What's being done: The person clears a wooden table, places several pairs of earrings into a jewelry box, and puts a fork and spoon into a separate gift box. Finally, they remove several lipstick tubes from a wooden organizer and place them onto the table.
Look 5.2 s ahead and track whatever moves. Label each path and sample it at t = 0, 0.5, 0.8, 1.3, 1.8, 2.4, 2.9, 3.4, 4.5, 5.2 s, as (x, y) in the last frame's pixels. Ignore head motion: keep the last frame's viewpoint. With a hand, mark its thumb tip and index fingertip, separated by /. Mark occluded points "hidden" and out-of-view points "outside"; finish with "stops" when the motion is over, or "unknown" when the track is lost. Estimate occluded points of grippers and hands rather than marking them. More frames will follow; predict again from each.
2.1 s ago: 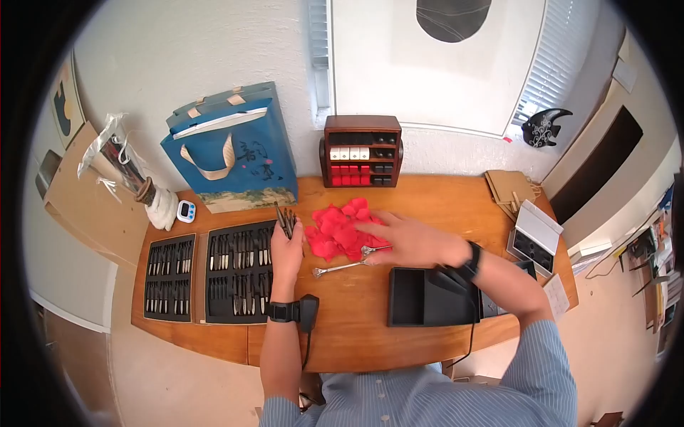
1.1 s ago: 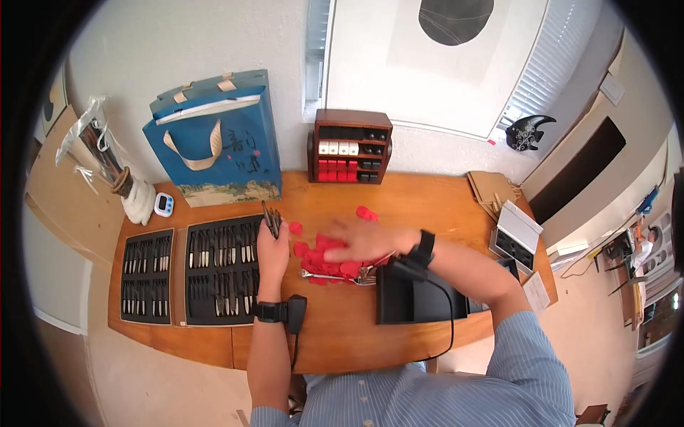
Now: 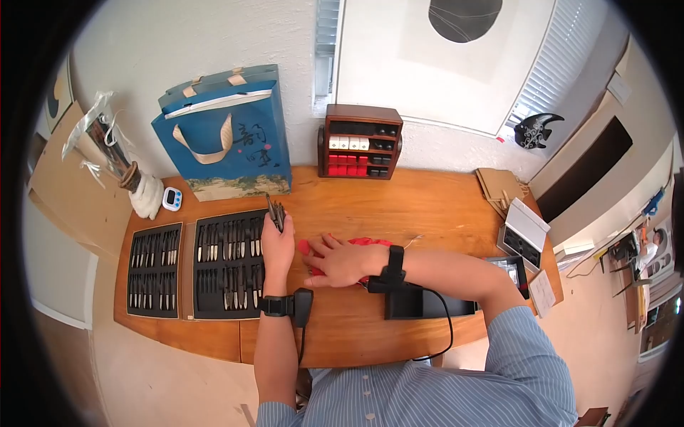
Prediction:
pair of black lipstick tubes: (377, 172) (377, 172) (377, 172) (377, 172) (377, 172) (378, 169) (366, 210) stops
bunch of black makeup pencils: (277, 215) (304, 211) (328, 213) (321, 218) stops
bunch of black makeup pencils: hidden hidden hidden hidden hidden hidden hidden (246, 232) (286, 217) (330, 236)
left hand: (287, 215)/(285, 215) (315, 221)/(307, 216) (327, 227)/(313, 206) (297, 223)/(292, 217) (307, 232)/(301, 226) (299, 230)/(291, 227) (260, 235)/(218, 234) (267, 230)/(236, 227) (284, 228)/(276, 213) (237, 281)/(212, 259)
right hand: (306, 286)/(306, 257) (364, 333)/(349, 291) (386, 345)/(369, 310) (406, 237)/(396, 199) (385, 177)/(376, 157) (384, 178)/(376, 163) (378, 224)/(369, 215) (397, 295)/(391, 275) (335, 351)/(329, 349) (338, 352)/(337, 349)

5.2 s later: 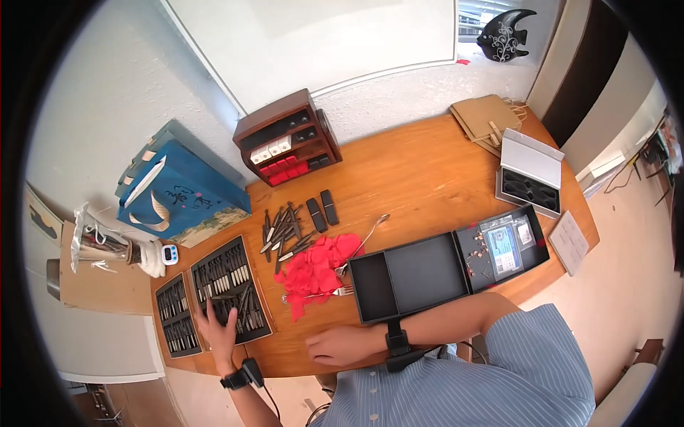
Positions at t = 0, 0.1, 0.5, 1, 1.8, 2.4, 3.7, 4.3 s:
bunch of black makeup pencils: (246, 302) (246, 302) (246, 302) (246, 302) (233, 298) (228, 291) (270, 239) (270, 239)
left hand: (233, 310)/(208, 297) (236, 320)/(211, 308) (248, 318)/(219, 315) (258, 301)/(224, 309) (244, 294)/(217, 304) (242, 296)/(230, 292) (254, 263)/(238, 255) (243, 322)/(219, 322)

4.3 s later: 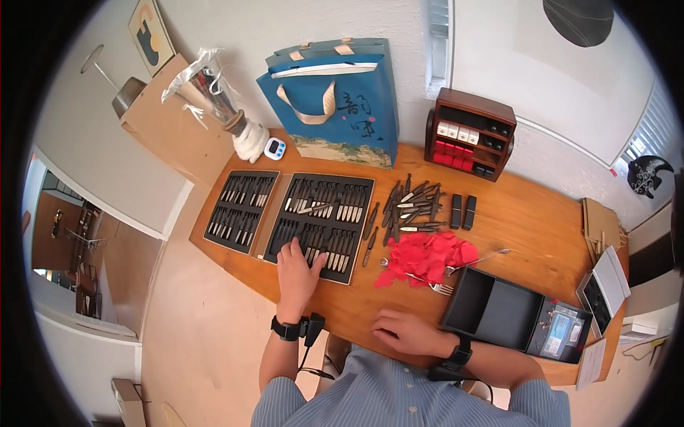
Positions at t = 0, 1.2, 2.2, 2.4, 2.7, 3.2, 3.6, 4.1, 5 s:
bunch of black makeup pencils: (313, 247) (308, 238) (323, 213) (375, 206) (379, 217) stops
bunch of black makeup pencils: (338, 253) (338, 253) (338, 253) (338, 253) (338, 253) (338, 253) (338, 253) (335, 243) (329, 236)
left hand: (321, 256)/(295, 240) (320, 242)/(302, 239) (329, 217)/(326, 217) (382, 208)/(380, 208) (365, 210)/(354, 193) (334, 255)/(317, 241) (345, 259)/(322, 238) (344, 256)/(323, 240) (333, 247)/(323, 240)

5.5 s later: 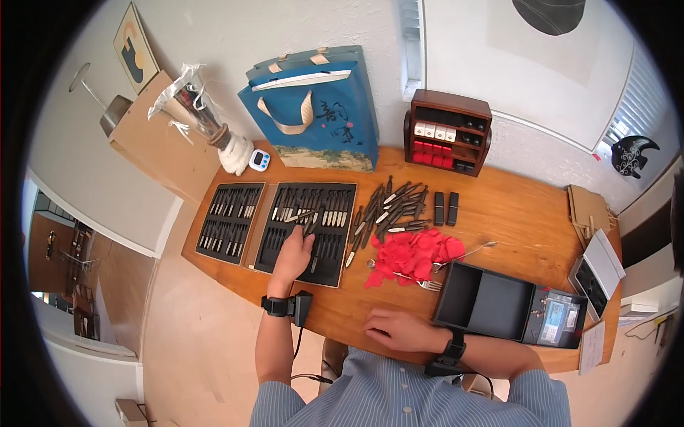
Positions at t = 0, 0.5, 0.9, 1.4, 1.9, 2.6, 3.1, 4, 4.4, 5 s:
bunch of black makeup pencils: (310, 223) (384, 203) (386, 209) (386, 209) hidden hidden hidden hidden hidden hidden
left hand: (312, 235)/(306, 237) (386, 214)/(380, 201) (332, 234)/(323, 222) (318, 260)/(308, 250) (319, 244)/(320, 231) (288, 222)/(278, 207) (299, 219)/(276, 205) (290, 218)/(274, 202) (289, 220)/(276, 207) (276, 204)/(274, 203)

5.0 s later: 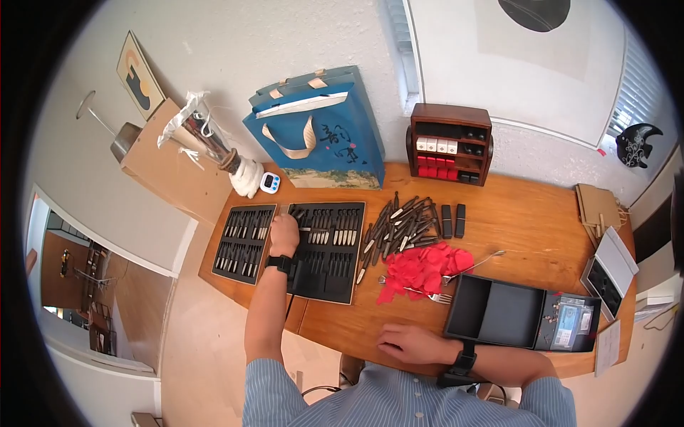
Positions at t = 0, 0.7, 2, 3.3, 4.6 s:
bunch of black makeup pencils: (295, 217) (300, 225) (394, 223) (394, 223) hidden
bunch of black makeup pencils: hidden hidden (318, 230) (311, 215) (405, 219)
left hand: (289, 225)/(286, 224) (304, 232)/(298, 221) (347, 240)/(350, 219) (321, 238)/(304, 227) (403, 244)/(397, 215)

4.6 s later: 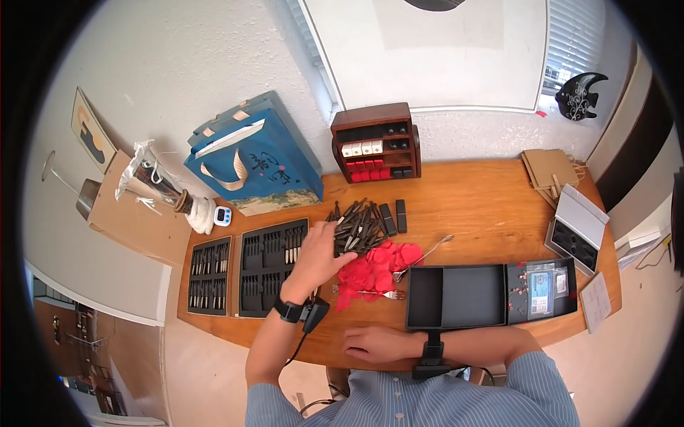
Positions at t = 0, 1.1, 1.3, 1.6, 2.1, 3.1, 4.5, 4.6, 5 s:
bunch of black makeup pencils: (293, 248) (293, 248) (291, 242) (292, 241) (292, 235) (332, 232) hidden hidden hidden
left hand: (347, 251)/(335, 224) (304, 255)/(277, 242) (306, 255)/(276, 238) (307, 254)/(277, 238) (288, 245)/(280, 241) (330, 269)/(309, 248) (226, 303)/(216, 294) (226, 302)/(216, 294) (217, 295)/(213, 290)

